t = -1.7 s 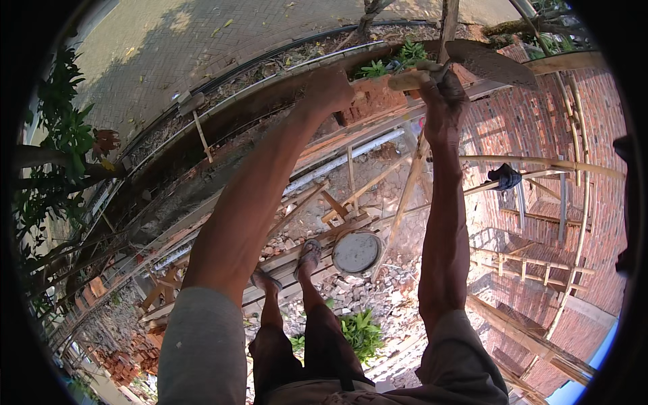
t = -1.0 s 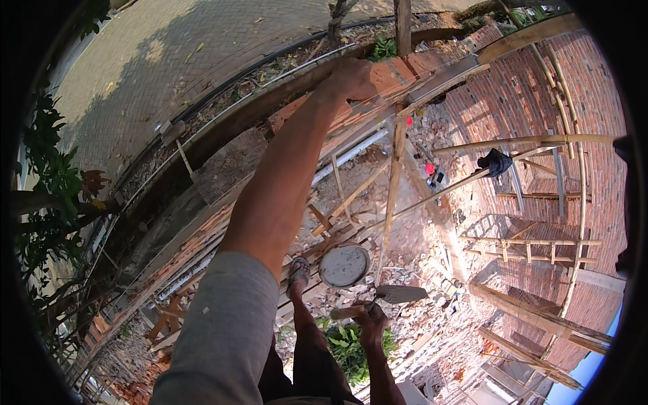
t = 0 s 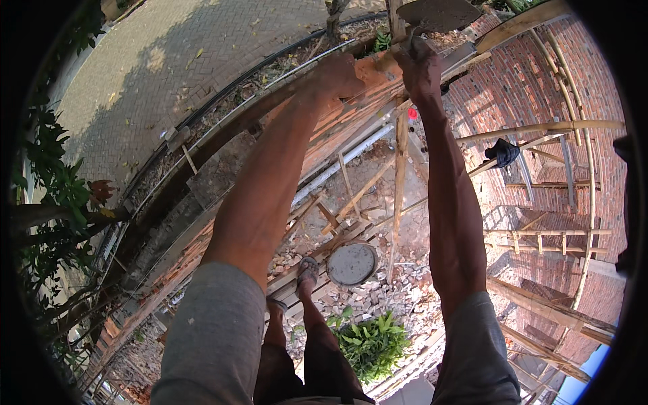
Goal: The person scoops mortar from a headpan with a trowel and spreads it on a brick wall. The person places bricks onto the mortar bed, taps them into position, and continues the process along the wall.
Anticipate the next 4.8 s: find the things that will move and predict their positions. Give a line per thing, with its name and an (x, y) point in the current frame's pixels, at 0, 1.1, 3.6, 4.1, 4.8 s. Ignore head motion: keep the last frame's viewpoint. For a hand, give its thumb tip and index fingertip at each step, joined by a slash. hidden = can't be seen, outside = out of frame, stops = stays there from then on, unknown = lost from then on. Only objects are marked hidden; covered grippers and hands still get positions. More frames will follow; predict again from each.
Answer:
steel trowel with wooden handle: (420, 22) (454, 182) (346, 264) (348, 266) (343, 274)
left hand: (358, 91)/(343, 77) (212, 298)/(195, 282) unknown
right hand: (397, 45)/(398, 43) (430, 195)/(418, 198) (340, 271)/(336, 274) (345, 276)/(343, 284) (339, 286)/(335, 293)

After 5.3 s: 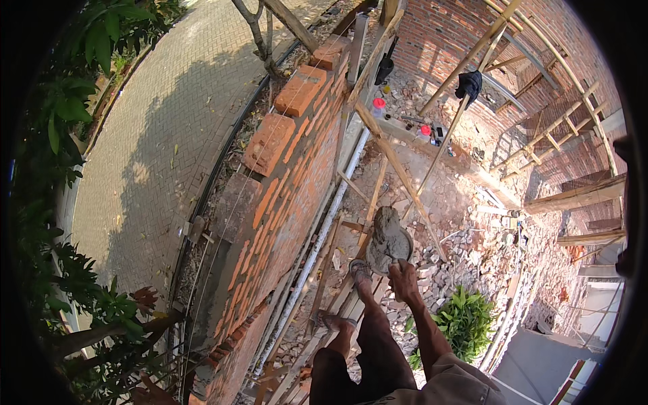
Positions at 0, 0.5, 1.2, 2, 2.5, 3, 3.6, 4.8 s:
steel trowel with wooden handle: (390, 243) (317, 69) (368, 111) (341, 68) (349, 102) (335, 103) (333, 103) (330, 66)
right hand: (390, 265)/(391, 270) (323, 85)/(318, 95) (364, 123)/(367, 127) (354, 94)/(354, 88) (354, 108)/(346, 114) (345, 108)/(336, 117) (348, 116)/(342, 127) (337, 74)/(343, 79)

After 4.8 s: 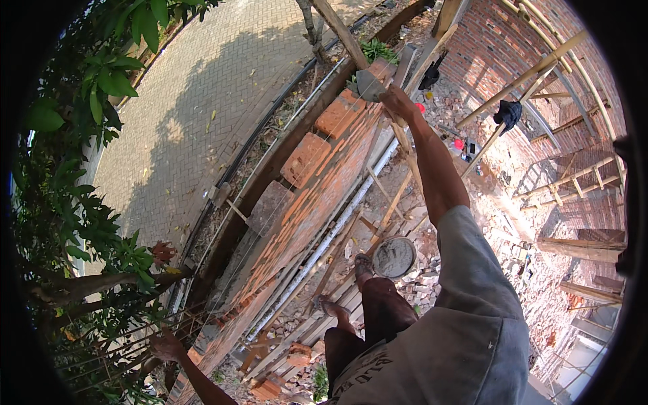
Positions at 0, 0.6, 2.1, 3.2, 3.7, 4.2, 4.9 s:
steel trowel with wooden handle: (373, 89) (379, 238) (391, 268) (359, 161) (346, 133) (348, 134) (336, 174)
left hand: (161, 324)/(152, 335) (155, 327)/(150, 344) (140, 331)/(126, 338) (172, 323)/(157, 327) (179, 326)/(158, 324) stops
right hand: (378, 99)/(383, 104) (390, 257)/(394, 257) (384, 282)/(383, 288) (363, 188)/(363, 185) (355, 160)/(357, 156) (355, 161)/(358, 154) (346, 180)/(341, 188)

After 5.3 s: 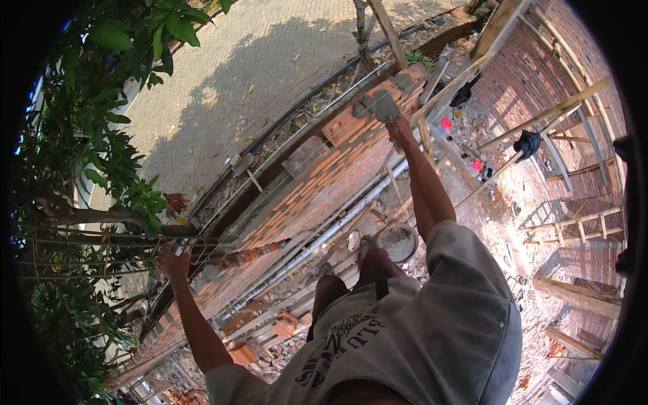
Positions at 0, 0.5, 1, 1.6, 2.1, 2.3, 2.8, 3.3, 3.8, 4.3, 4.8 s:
steel trowel with wooden handle: (386, 111) (358, 123) (355, 134) (343, 143) (345, 142) (346, 141) (344, 148) (347, 144) (356, 145) (329, 163) (310, 175)
right hand: (389, 119)/(390, 121) (377, 135)/(375, 127) (354, 157)/(361, 154) (344, 170)/(353, 161) (347, 171)/(351, 165) (349, 171)/(353, 162) (351, 170)/(355, 162) (351, 167)/(356, 159) (354, 160)/(359, 160) (336, 181)/(342, 179) (321, 196)/(322, 191)

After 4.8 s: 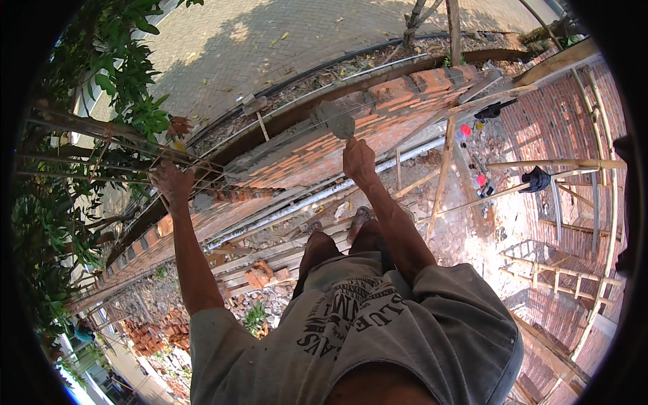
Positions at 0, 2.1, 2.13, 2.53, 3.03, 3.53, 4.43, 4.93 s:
steel trowel with wooden handle: (343, 128) (376, 180) (377, 182) (364, 201) (320, 220) (332, 220) (322, 228) (320, 227)
left hand: (190, 171)/(167, 162) (197, 159)/(168, 156) (197, 157)/(169, 155) (197, 158)/(176, 154) (215, 199)/(202, 199) (280, 272)/(275, 281) (290, 299)/(276, 304) (267, 267)/(259, 272)
right hand: (347, 151)/(350, 147) (374, 177)/(373, 182) (377, 180)/(377, 185) (365, 203)/(371, 210) (325, 223)/(332, 226) (338, 224)/(343, 226) (328, 229)/(332, 232) (328, 233)/(331, 233)

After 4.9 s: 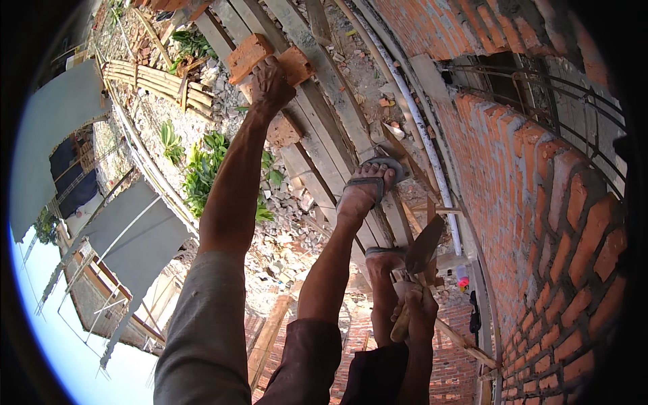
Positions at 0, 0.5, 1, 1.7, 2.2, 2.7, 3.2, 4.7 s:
steel trowel with wooden handle: (420, 258) (383, 317) (444, 368) (422, 364) (375, 359) (400, 348) (460, 396) hidden
whole red clay brick: (285, 72) (339, 324) (468, 391) hidden (572, 384) hidden hidden hidden
left hand: (290, 82)/(271, 66) (294, 330)/(310, 289) (440, 389)/(459, 373) unknown
right hand: (410, 293)/(408, 291) (382, 358)/(400, 334) (402, 402)/(419, 383) (396, 380)/(399, 372) (351, 370)/(346, 370) (366, 361)/(370, 360) outside outside

